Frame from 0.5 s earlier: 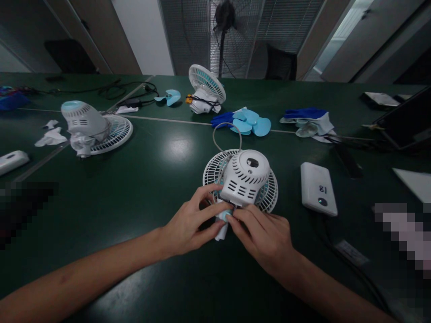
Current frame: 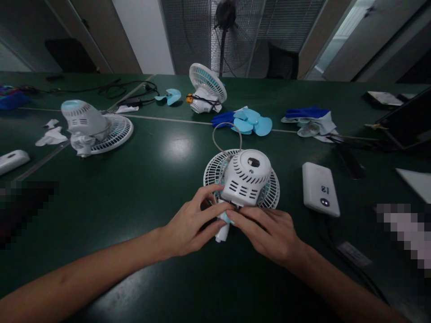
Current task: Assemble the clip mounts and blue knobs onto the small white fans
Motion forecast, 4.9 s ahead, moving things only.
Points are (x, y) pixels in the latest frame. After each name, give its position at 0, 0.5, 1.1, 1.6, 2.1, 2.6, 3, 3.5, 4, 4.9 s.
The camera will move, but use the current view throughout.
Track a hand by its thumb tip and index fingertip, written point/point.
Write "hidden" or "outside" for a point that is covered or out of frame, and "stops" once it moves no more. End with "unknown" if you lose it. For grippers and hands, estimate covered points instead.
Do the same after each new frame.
right hand: (241, 222)/(230, 215) (234, 221)/(236, 225) (233, 221)/(235, 218) (242, 226)/(229, 218) (235, 221)/(236, 221) (235, 224)/(233, 215) (237, 223)/(230, 217) (233, 217)/(239, 225) (235, 221)/(235, 218) (237, 221)/(243, 233)

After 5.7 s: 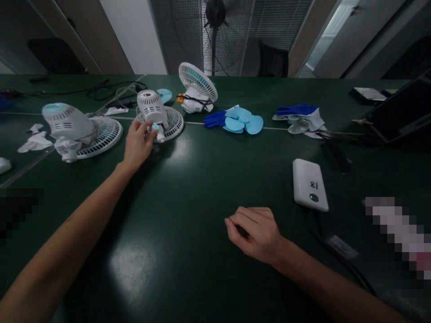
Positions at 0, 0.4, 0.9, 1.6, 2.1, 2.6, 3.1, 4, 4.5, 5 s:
small white fan with blue motor cap: (80, 131) (80, 131) (81, 130) (81, 129) (80, 129) (97, 147) (176, 176) (227, 167) stops
white clip mount bracket: (67, 153) (67, 153) hidden hidden (77, 147) (98, 171) (164, 222) (198, 233) (197, 214) (199, 210)
white knob: hidden hidden hidden hidden (120, 157) (120, 157) (120, 157) (238, 209) (228, 215) (228, 213)
left hand: (156, 132)/(154, 124) (107, 131)/(84, 114) (86, 147)/(75, 138) (95, 146)/(88, 140) (92, 145)/(80, 139) (114, 165)/(107, 160) (171, 217)/(175, 214) (201, 247)/(214, 230) (192, 223)/(200, 203) (204, 226)/(202, 207)
right hand: (228, 220)/(234, 232) (229, 221)/(235, 232) (227, 223)/(234, 234) (226, 224)/(231, 233) (226, 224)/(229, 233) (225, 224)/(229, 233) (225, 209)/(220, 190) (239, 211)/(238, 204) (228, 221)/(224, 213) (228, 219)/(221, 208)

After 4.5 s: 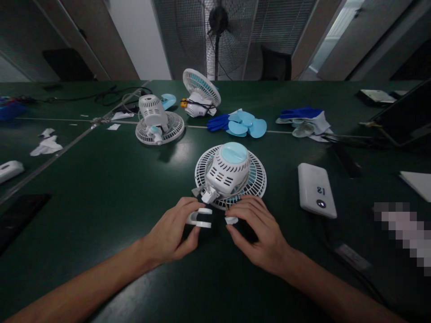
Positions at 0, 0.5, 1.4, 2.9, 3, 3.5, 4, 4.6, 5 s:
white clip mount bracket: (200, 218) (202, 215) (214, 211) (218, 211) stops
white knob: (232, 220) (231, 217) (236, 211) (236, 219) (240, 217) (247, 213) (244, 204) (232, 206) (233, 203)
left hand: (195, 227)/(203, 207) (207, 231)/(205, 211) (207, 227)/(214, 212) (204, 224)/(216, 215) (205, 223)/(216, 215) (204, 221)/(216, 214) (205, 222)/(217, 214) (206, 226)/(214, 203) (204, 228)/(216, 201)
right hand: (232, 226)/(227, 218) (232, 224)/(225, 213) (243, 216)/(231, 204) (235, 223)/(233, 220) (239, 221)/(236, 216) (239, 221)/(250, 218) (242, 216)/(246, 206) (237, 219)/(234, 213) (244, 219)/(235, 211)

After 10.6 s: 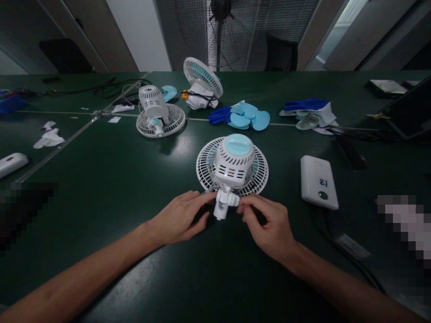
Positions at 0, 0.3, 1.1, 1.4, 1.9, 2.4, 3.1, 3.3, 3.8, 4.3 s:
right hand: (246, 206)/(238, 209) (251, 207)/(241, 199) (247, 204)/(238, 201) (245, 207)/(237, 210) (252, 206)/(240, 199) (249, 203)/(239, 200) (251, 205)/(240, 199) (251, 205)/(238, 197) (248, 203)/(236, 199) (249, 205)/(239, 205)

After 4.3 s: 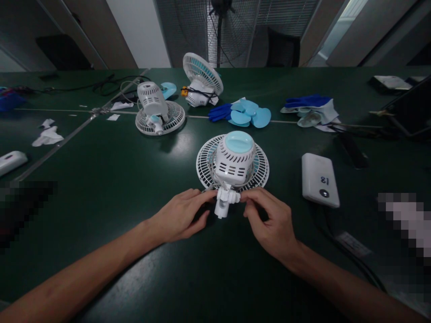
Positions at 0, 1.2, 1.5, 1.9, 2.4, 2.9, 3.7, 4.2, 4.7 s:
right hand: (249, 204)/(239, 203) (249, 202)/(238, 202) (246, 205)/(236, 206) (252, 203)/(239, 196) (250, 201)/(237, 196) (249, 205)/(238, 206) (241, 206)/(238, 204) (241, 204)/(238, 192) (238, 207)/(236, 193)

